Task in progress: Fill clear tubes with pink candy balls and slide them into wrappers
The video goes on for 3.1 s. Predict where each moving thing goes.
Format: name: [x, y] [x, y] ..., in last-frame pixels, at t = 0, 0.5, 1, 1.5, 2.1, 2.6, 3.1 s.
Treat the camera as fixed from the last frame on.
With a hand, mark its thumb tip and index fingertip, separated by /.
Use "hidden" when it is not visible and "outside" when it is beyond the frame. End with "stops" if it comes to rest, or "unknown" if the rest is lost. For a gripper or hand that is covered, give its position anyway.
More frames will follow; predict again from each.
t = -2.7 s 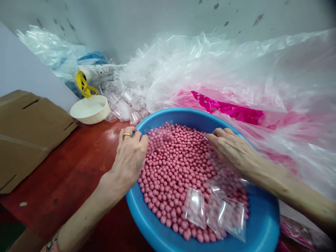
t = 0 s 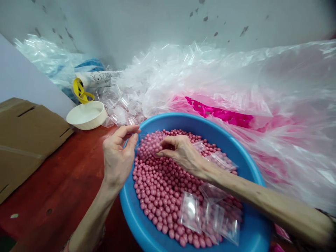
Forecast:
clear plastic candy tube: [191, 212] [191, 212] [196, 215] [169, 174] [177, 172] [184, 170] [169, 168]
clear plastic candy tube: [156, 147] [166, 143] [161, 140] [161, 140] [161, 140] hidden hidden
clear plastic candy tube: [198, 147] [194, 147] [190, 148] [177, 159] [187, 160] [191, 156] [190, 154]
left hand: [140, 135]/[142, 128] [150, 146]/[153, 145] [183, 205]/[197, 208] [166, 180]/[170, 184] [170, 185]/[178, 182] [189, 176]/[189, 170] [177, 176]/[174, 164]
right hand: [156, 152]/[163, 157] [177, 145]/[176, 150] [196, 144]/[190, 149] [174, 164]/[174, 162] [194, 161]/[188, 163] [192, 157]/[191, 160] [192, 153]/[197, 161]

